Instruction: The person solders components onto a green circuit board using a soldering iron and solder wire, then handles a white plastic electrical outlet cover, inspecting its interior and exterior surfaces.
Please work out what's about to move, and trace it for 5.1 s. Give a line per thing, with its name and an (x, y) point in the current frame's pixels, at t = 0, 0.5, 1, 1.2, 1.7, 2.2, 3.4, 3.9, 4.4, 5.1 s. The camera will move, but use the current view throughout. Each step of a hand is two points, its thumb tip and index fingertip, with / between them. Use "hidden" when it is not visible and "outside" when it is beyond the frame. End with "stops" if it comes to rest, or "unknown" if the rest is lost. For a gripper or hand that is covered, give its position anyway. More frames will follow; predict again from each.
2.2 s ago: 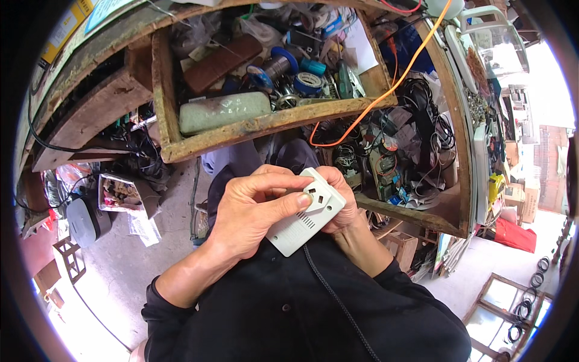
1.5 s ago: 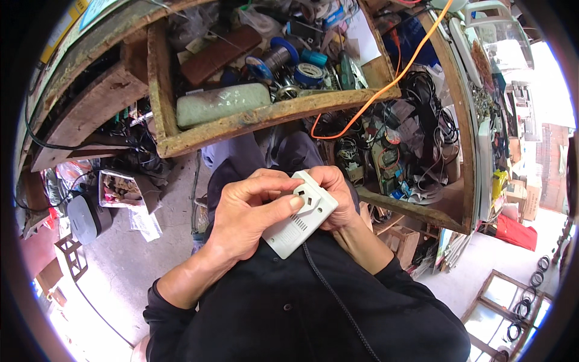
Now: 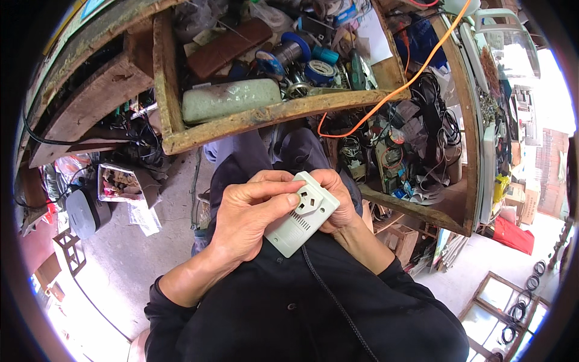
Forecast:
right hand: (313, 196)/(305, 189) (314, 198)/(307, 192) (316, 197)/(307, 190) (314, 196)/(304, 191) (314, 192)/(305, 188) (319, 187)/(308, 184) stops

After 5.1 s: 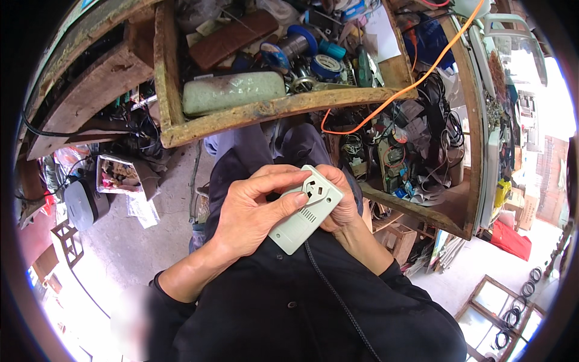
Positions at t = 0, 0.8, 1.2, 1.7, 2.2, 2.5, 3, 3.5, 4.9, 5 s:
white plastic outlet cover: (305, 212) (305, 213) (304, 212) (305, 213) (302, 215) (301, 215) (299, 215) (302, 219) (298, 223) (298, 223)
left hand: (304, 200)/(308, 175) (303, 202)/(307, 176) (303, 200)/(308, 175) (304, 201)/(307, 176) (302, 202)/(306, 178) (299, 204)/(304, 181) (298, 203)/(302, 181) (299, 208)/(304, 183) (297, 213)/(303, 190) (297, 213)/(302, 190)
right hand: (322, 183)/(312, 180) (324, 185)/(313, 182) (319, 181)/(310, 181) (319, 180)/(306, 178) (317, 185)/(307, 179) (310, 186)/(295, 180) (312, 188)/(299, 184) (316, 188)/(300, 180) (308, 194)/(295, 187) (307, 195)/(296, 187)

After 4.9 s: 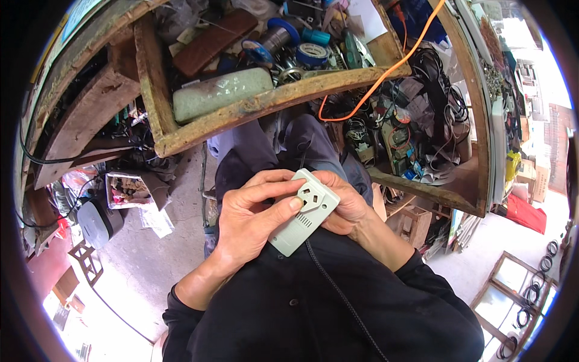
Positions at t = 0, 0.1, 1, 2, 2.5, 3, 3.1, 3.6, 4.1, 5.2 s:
white plastic outlet cover: (301, 215) (302, 216) (302, 201) (193, 130) (205, 164) (204, 178) (206, 180) (198, 181) (202, 184) (193, 171)
left hand: (298, 206)/(302, 182) (298, 206)/(301, 182) (292, 191)/(297, 167) (203, 144)/(182, 98) (190, 165)/(185, 129) (175, 159)/(183, 138) (171, 156)/(181, 138) (167, 153)/(179, 139) (177, 159)/(182, 149) (162, 151)/(166, 143)
right hand: (310, 186)/(296, 180) (309, 186)/(297, 180) (310, 176)/(300, 171) (186, 111)/(183, 101) (187, 138)/(181, 112) (182, 148)/(171, 131) (180, 149)/(170, 130) (180, 139)/(167, 121) (183, 142)/(174, 129) (348, 35)/(350, 31)

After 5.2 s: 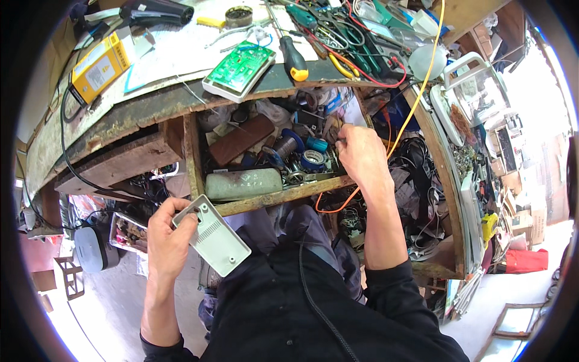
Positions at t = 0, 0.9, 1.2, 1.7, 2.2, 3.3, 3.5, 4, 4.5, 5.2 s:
metal tweezers: hidden hidden hidden hidden hidden (235, 192) (214, 198) (206, 197) (212, 200) (218, 192)
left hand: (192, 216)/(195, 210) (189, 216)/(191, 207) (190, 214)/(192, 206) (192, 216)/(194, 207) (193, 219)/(195, 209) (202, 213)/(205, 203) stops
right hand: (341, 142)/(343, 138) (289, 161)/(289, 159) (287, 161)/(287, 157) (298, 158)/(300, 154) (310, 167)/(309, 157) (223, 202)/(214, 194) (213, 206)/(207, 200) stops

